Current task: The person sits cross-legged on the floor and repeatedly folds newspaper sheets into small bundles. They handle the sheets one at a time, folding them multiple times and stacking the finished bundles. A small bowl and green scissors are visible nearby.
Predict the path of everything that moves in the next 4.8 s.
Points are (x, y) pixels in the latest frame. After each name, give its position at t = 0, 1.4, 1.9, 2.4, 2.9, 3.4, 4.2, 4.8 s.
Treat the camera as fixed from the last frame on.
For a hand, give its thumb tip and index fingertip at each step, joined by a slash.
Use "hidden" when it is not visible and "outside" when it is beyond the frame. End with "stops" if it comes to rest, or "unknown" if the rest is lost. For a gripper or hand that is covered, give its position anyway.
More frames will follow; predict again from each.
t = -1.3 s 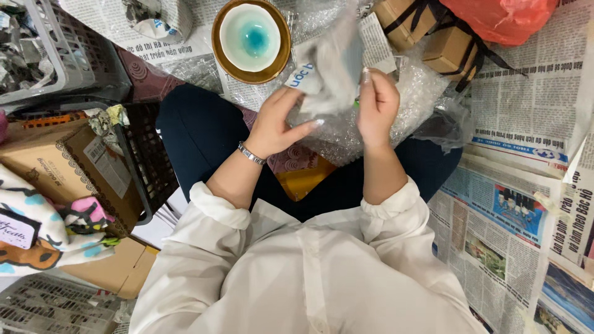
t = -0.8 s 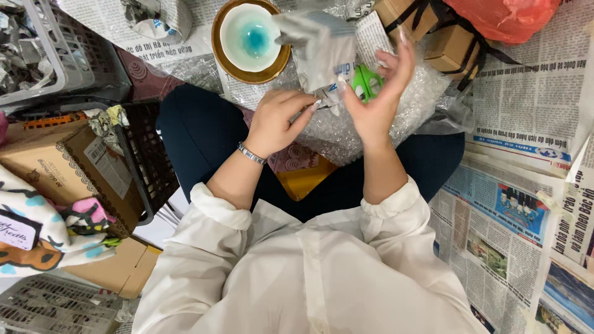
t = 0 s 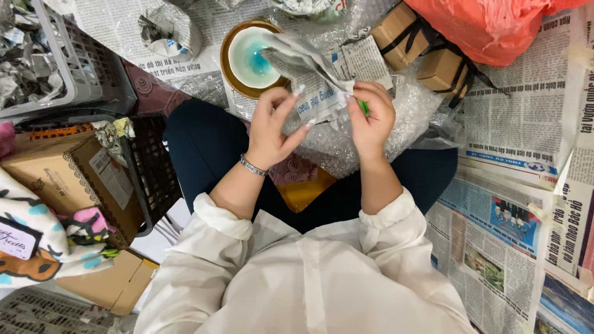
newspaper sheet with blue headline: (311, 79) (338, 107) (313, 83) (314, 165) (348, 80) (349, 88) (343, 90) (331, 73)
small white bowl with blue center: (254, 58) (254, 58) (254, 58) (254, 58) (254, 58) (258, 53) (233, 53) (328, 98)
left hand: (309, 126)/(301, 93) (291, 121)/(289, 99) (248, 87)/(207, 66) (274, 109)/(279, 88) (242, 57)/(221, 31) (246, 48)/(226, 41) (201, 45)/(207, 47) (312, 79)/(308, 84)
right hand: (350, 99)/(353, 95) (393, 82)/(390, 77) (385, 84)/(402, 77) (343, 139)/(350, 93) (381, 79)/(388, 67) (377, 79)/(387, 66) (378, 78)/(383, 67) (369, 83)/(370, 75)

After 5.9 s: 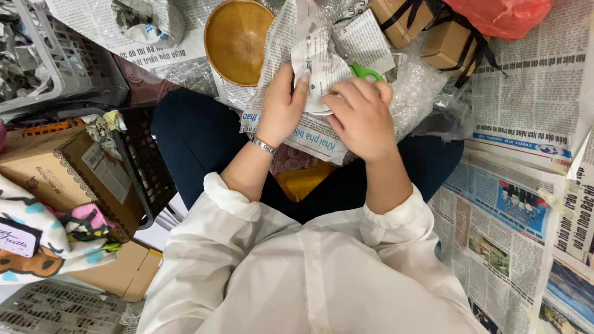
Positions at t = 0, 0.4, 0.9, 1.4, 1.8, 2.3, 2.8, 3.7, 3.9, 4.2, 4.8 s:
newspaper sheet with blue headline: (302, 79) (295, 75) (301, 67) (307, 48) (312, 45) (303, 44) (299, 50) (303, 66) (309, 71) (312, 66) (302, 70)
small white bowl with blue center: (320, 100) (324, 89) (331, 84) hidden hidden hidden hidden hidden hidden hidden hidden
left hand: (307, 77)/(303, 69) (313, 131)/(302, 113) (314, 141)/(320, 130) (314, 86)/(319, 79) (308, 69)/(308, 24) (306, 101)/(311, 79) (301, 94)/(299, 92) (296, 100)/(301, 103) (292, 109)/(291, 73) (244, 97)/(283, 46) (296, 102)/(276, 60)
right hand: (328, 120)/(322, 100) (320, 116)/(318, 94) (329, 131)/(329, 84) (327, 133)/(334, 79) (325, 106)/(324, 91) (327, 99)/(324, 86) (312, 112)/(316, 101) (321, 112)/(322, 103) (319, 112)/(317, 102) (319, 112)/(316, 102) (303, 129)/(296, 120)

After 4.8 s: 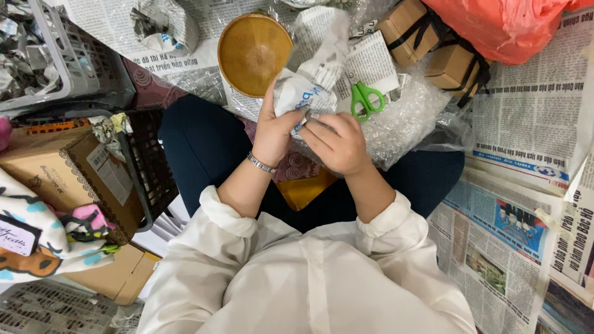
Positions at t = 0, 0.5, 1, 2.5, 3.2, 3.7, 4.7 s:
newspaper sheet with blue headline: (311, 79) (330, 132) (318, 130) (312, 106) (312, 112) (319, 120) (322, 110)
left hand: (303, 110)/(285, 67) (314, 132)/(323, 96) (305, 124)/(319, 96) (322, 110)/(324, 89) (323, 107)/(329, 97) (313, 94)/(321, 82) (317, 101)/(316, 63)
right hand: (309, 137)/(303, 127) (355, 109)/(352, 89) (321, 130)/(323, 105) (316, 120)/(327, 112) (303, 132)/(302, 122) (303, 153)/(324, 91) (314, 131)/(322, 94)

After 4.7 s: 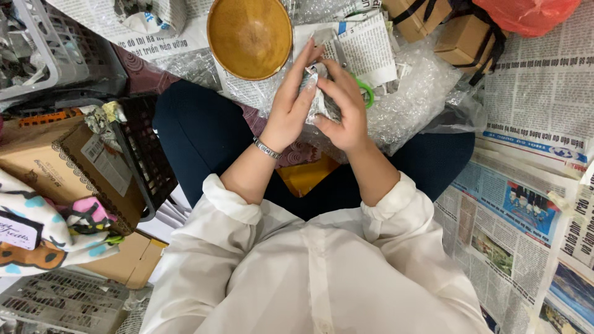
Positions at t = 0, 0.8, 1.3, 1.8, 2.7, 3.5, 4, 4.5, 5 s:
newspaper sheet with blue headline: (320, 95) (322, 95) (349, 101) (346, 113) (305, 104) (228, 44) (231, 40) (236, 35) (236, 35)
golden brown bowl: (250, 36) (250, 36) (250, 36) (250, 36) (249, 39) (178, 20) (205, 31) (303, 56) (286, 47)
folded black-and-white newspaper sheet: (357, 51) (357, 51) (357, 51) (357, 51) (357, 51) (357, 51) (357, 51) (362, 45) (394, 26)
left hand: (315, 85)/(312, 43) (316, 82)/(312, 39) (342, 120)/(341, 69) (341, 130)/(354, 104) (235, 56)/(188, 36) (187, 50)/(166, 24) (207, 59)/(179, 28) (280, 80)/(259, 39) (274, 75)/(248, 38)
right hand: (313, 118)/(320, 78) (337, 100)/(326, 66) (391, 81)/(362, 69) (387, 93)/(357, 63) (361, 79)/(338, 56) (241, 68)/(222, 25) (302, 87)/(313, 28) (362, 67)/(382, 48) (375, 68)/(393, 36)

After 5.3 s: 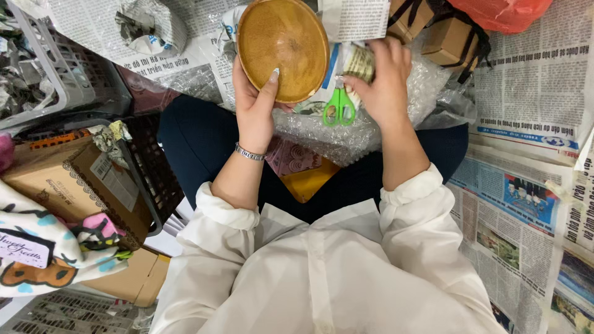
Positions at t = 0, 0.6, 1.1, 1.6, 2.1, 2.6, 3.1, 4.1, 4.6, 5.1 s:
golden brown bowl: (282, 50) (300, 56) (304, 58) (300, 57) (280, 58) (292, 72) (335, 80) (344, 110) stops
newspaper sheet with green color photos: hidden hidden hidden hidden (413, 44) (454, 53) (477, 102) (369, 152) (328, 123) (311, 125)
folded newspaper with yellow panel and red logo: (351, 63) (389, 50) (378, 55) (396, 45) hidden hidden hidden hidden (434, 151) (434, 151)
left hand: (272, 77)/(246, 46) (283, 81)/(257, 47) (286, 83)/(262, 46) (282, 82)/(258, 46) (267, 88)/(238, 55) (272, 94)/(243, 60) (315, 97)/(294, 59) (306, 175)/(310, 162) (248, 123)/(258, 114) (245, 127)/(263, 113)
right hand: (345, 80)/(367, 40) (424, 43)/(428, 34) (360, 87)/(361, 66) (387, 56)/(392, 46) (453, 81)/(462, 77) (522, 94)/(538, 66) (510, 139)/(502, 95) (426, 170)/(411, 162) (369, 193)/(427, 159) (322, 189)/(329, 160)

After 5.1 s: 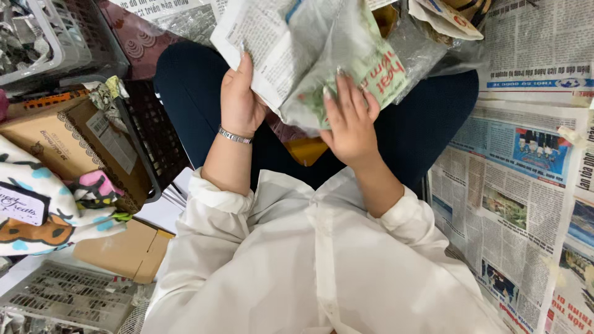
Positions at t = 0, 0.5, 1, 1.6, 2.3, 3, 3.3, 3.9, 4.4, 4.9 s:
golden brown bowl: (385, 19) (370, 20) (356, 22) (439, 30) outside (578, 104) (569, 133) (319, 43) (296, 18) (299, 29)
newspaper sheet with green color photos: (311, 58) (270, 79) (221, 103) (269, 92) (369, 100) (401, 120) (337, 72) (266, 43) outside outside
left hand: (242, 56)/(261, 45) (126, 85)/(132, 77) (98, 103)/(100, 98) (193, 78)/(197, 68) (303, 12)/(315, 7) (249, 44)/(257, 43) (261, 15)/(272, 16) (158, 7)/(176, 15) (263, 39)/(229, 11) (268, 35)/(253, 2)
right hand: (322, 133)/(329, 96) (434, 70)/(412, 57) (362, 45)/(358, 34) (443, 79)/(449, 68) outside (514, 178)/(564, 137) (532, 199)/(591, 171) (328, 85)/(320, 77) (309, 60)/(301, 52) (361, 20)/outside

